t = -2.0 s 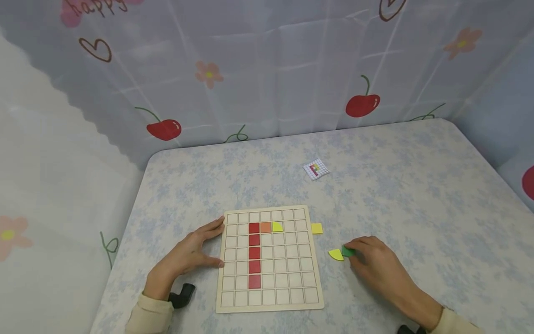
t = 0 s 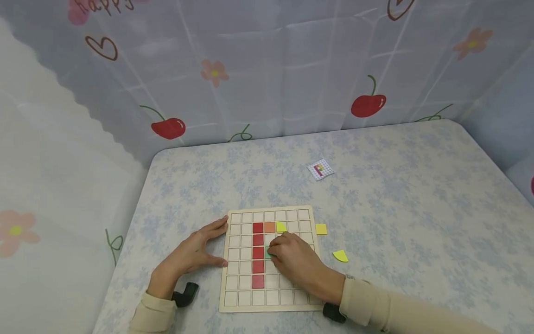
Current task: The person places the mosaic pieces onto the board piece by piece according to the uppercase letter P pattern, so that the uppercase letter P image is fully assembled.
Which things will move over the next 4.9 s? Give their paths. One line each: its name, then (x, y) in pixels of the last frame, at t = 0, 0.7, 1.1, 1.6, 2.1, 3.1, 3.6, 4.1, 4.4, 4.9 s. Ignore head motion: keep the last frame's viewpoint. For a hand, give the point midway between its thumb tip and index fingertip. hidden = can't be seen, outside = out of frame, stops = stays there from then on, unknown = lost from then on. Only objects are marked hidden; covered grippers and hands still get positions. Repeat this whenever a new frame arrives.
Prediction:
yellow quarter-circle tile: (340, 256) (340, 256) (340, 255) (332, 253) (292, 253) (281, 252) stops
right hand: (272, 258) (316, 254) (339, 259) (333, 257) (294, 252) (282, 256) (298, 242) (328, 234) (340, 232) (326, 229)

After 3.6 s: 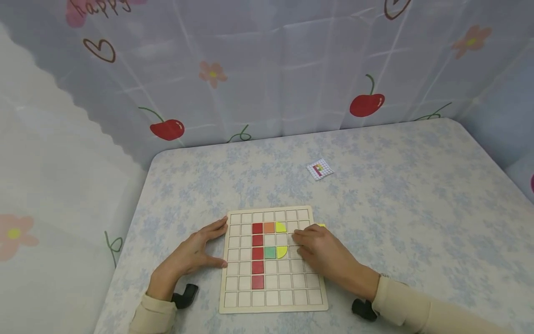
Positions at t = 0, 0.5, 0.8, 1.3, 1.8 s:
right hand: (297, 242) (328, 234) (339, 232) (325, 229) (327, 229)

